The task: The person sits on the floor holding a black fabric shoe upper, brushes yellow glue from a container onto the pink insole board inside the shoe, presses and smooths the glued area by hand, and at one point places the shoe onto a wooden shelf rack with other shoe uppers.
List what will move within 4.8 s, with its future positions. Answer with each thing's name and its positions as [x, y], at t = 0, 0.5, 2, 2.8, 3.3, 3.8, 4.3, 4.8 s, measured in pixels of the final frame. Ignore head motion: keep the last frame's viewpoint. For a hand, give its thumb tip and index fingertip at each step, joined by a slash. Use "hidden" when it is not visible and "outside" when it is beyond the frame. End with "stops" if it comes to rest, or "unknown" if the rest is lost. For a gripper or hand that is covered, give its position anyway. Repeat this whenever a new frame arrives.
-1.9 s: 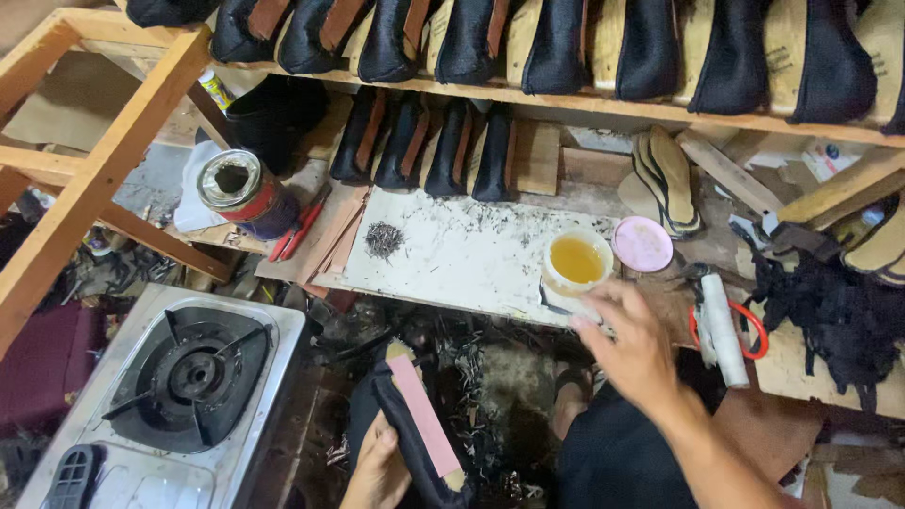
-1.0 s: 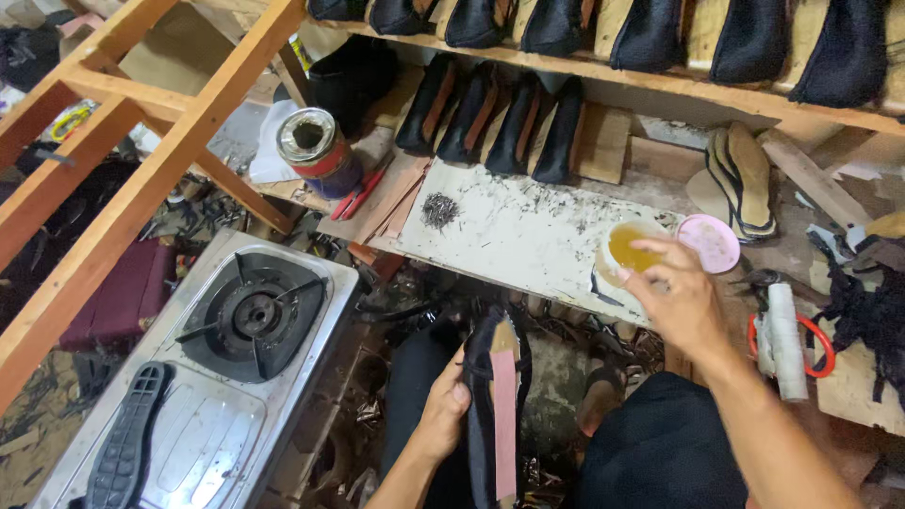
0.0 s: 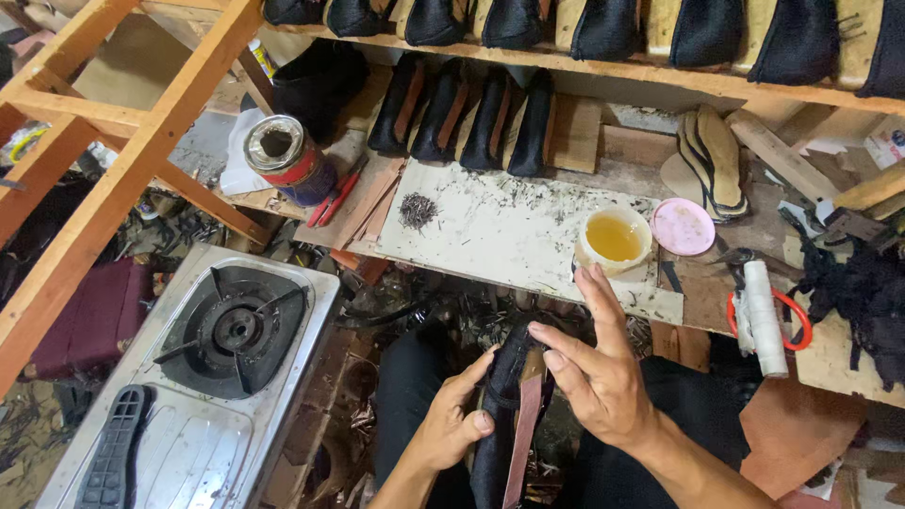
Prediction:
black fabric shoe on a last with pink insole strip: [509, 427] [501, 415] [483, 412] [493, 416] [497, 426] [467, 411] [486, 402] [495, 410]
left hand: [487, 418]/[504, 348] [484, 399]/[499, 340] [450, 373]/[467, 335] [470, 386]/[480, 334] [475, 379]/[486, 341] [430, 375]/[458, 365] [452, 387]/[474, 353] [467, 401]/[487, 361]
right hand: [552, 356]/[536, 329] [528, 380]/[517, 354] [519, 373]/[514, 351] [528, 382]/[515, 351] [510, 394]/[490, 369] [582, 276]/[599, 239] [544, 367]/[533, 356] [514, 403]/[494, 379]

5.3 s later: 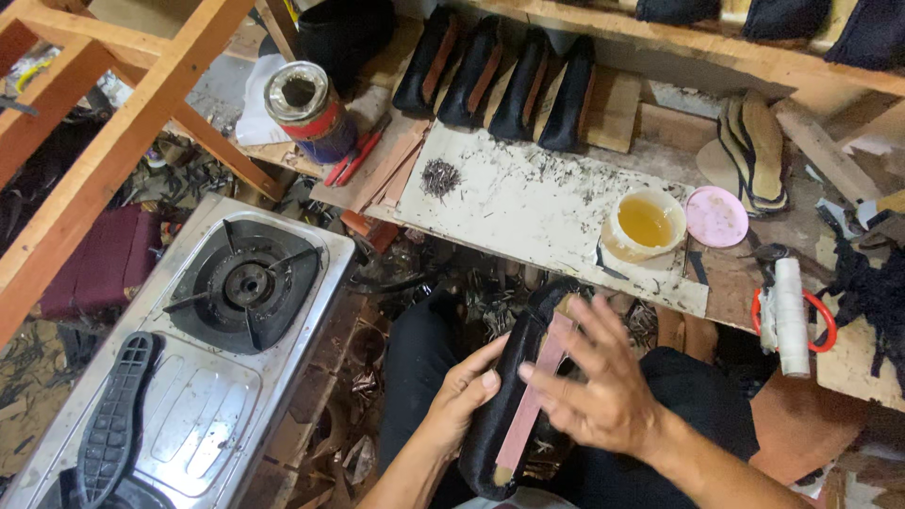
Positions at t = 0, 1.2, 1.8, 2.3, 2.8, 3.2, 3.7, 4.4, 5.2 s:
black fabric shoe on a last with pink insole strip: [520, 389] [499, 348] [509, 352] [517, 374] [497, 357] [502, 336] [516, 337] [498, 350] [521, 343]
left hand: [496, 374]/[517, 337] [472, 349]/[482, 306] [485, 356]/[495, 309] [488, 383]/[507, 327] [463, 353]/[481, 312] [472, 334]/[485, 294] [489, 334]/[499, 294] [467, 336]/[485, 308] [492, 329]/[515, 303]
right hand: [540, 400]/[523, 374] [586, 327]/[578, 324] [517, 402]/[498, 381] [542, 339]/[528, 316] [616, 248]/[640, 221] [581, 342]/[570, 334] [515, 414]/[497, 385] [621, 247]/[638, 215] [510, 436]/[486, 401]

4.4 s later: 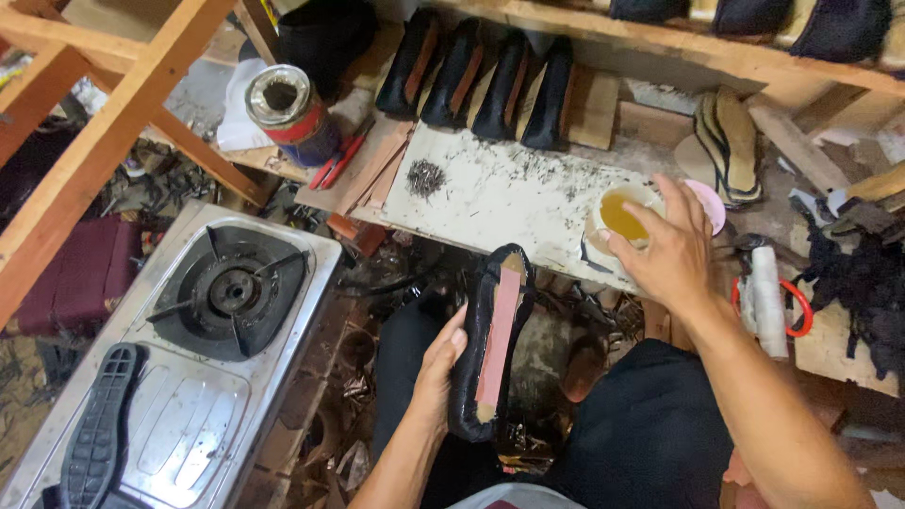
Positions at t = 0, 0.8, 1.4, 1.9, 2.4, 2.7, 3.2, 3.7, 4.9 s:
black fabric shoe on a last with pink insole strip: [492, 344] [514, 335] [522, 346] [509, 345] [515, 371] [484, 352] [432, 336] [490, 346] [511, 348]
left hand: [461, 330]/[478, 303] [486, 322]/[507, 297] [492, 325]/[521, 310] [481, 346]/[493, 297] [484, 376]/[508, 321] [455, 364]/[453, 308] [386, 353]/[455, 318] [442, 332]/[477, 306] [480, 336]/[497, 303]
right hand: [607, 239]/[623, 207] [506, 425]/[482, 391] [512, 436]/[491, 414] [517, 425]/[497, 398] [545, 340]/[530, 314] [586, 263]/[589, 245] [606, 241]/[629, 208] [621, 232]/[637, 235] [512, 404]/[494, 369]

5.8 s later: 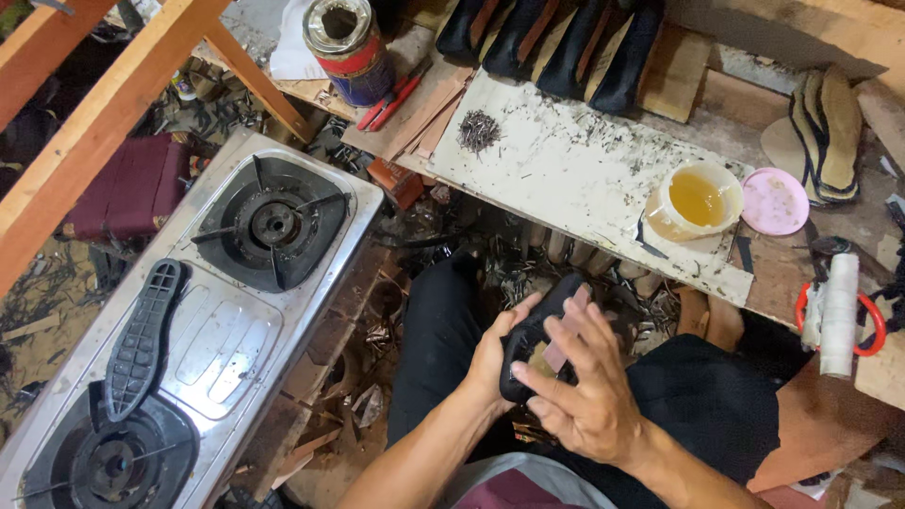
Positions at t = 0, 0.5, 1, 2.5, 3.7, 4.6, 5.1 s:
black fabric shoe on a last with pink insole strip: [546, 339] [549, 350] [546, 333] [545, 349] [525, 339] [548, 368] [551, 346]
left hand: [513, 309]/[544, 293] [517, 313]/[549, 309] [523, 317]/[539, 285] [512, 315]/[545, 311] [490, 324]/[513, 288] [523, 337]/[552, 298] [526, 332]/[542, 286]
right hand: [533, 405]/[516, 376] [527, 410]/[514, 387] [545, 398]/[531, 371] [532, 412]/[522, 386] [665, 238]/[690, 213] [603, 333]/[596, 275] [567, 378]/[559, 336]

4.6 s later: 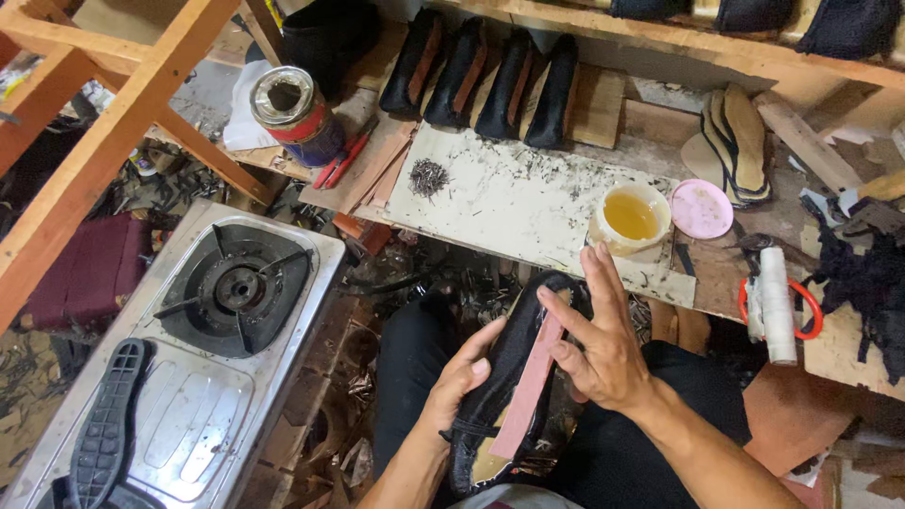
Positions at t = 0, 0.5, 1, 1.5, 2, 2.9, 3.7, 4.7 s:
black fabric shoe on a last with pink insole strip: [512, 387] [513, 366] [494, 352] [489, 361] [505, 343] [507, 346] [514, 381] [495, 356]
left hand: [483, 361]/[509, 320] [486, 355]/[499, 310] [469, 343]/[471, 301] [460, 348]/[466, 306] [478, 334]/[482, 293] [484, 353]/[487, 301] [484, 377]/[507, 326] [468, 336]/[476, 300]
right hand: [553, 346]/[541, 293] [529, 394]/[516, 356] [519, 394]/[505, 373] [607, 245]/[630, 222] [506, 418]/[498, 362] [522, 399]/[509, 373] [553, 351]/[539, 328] [602, 237]/[626, 212]

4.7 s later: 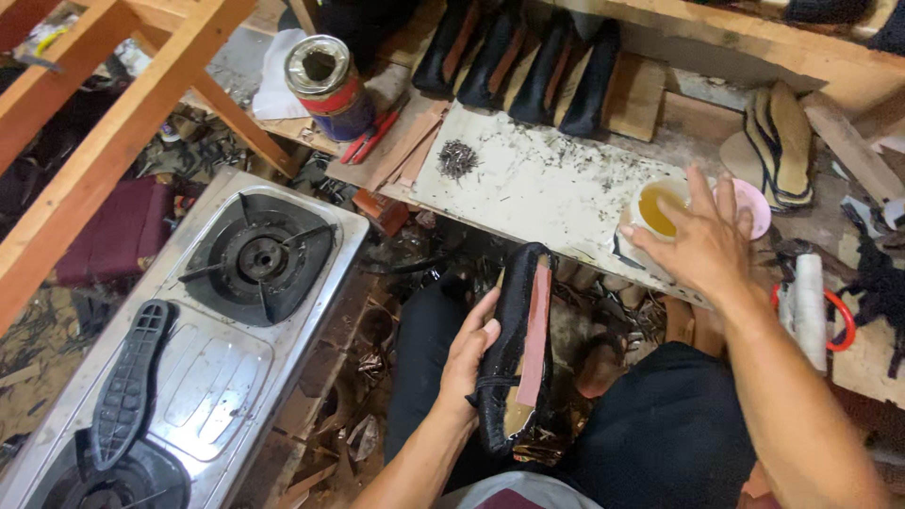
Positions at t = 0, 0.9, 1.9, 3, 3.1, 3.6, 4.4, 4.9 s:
black fabric shoe on a last with pink insole strip: [518, 348] [523, 339] [524, 382] [494, 374] [492, 375] [501, 372] [511, 379] [501, 376]
left hand: [493, 325]/[501, 290] [502, 317]/[509, 284] [496, 357]/[522, 321] [461, 351]/[491, 317] [456, 352]/[488, 317] [468, 351]/[499, 315] [480, 361]/[512, 324] [471, 349]/[503, 314]
right hand: [634, 235]/[661, 211] [530, 389]/[518, 361] [574, 334]/[573, 287] [634, 241]/[665, 207] [629, 243]/[657, 212] [594, 326]/[583, 287] [575, 323]/[569, 294] [565, 330]/[557, 305]

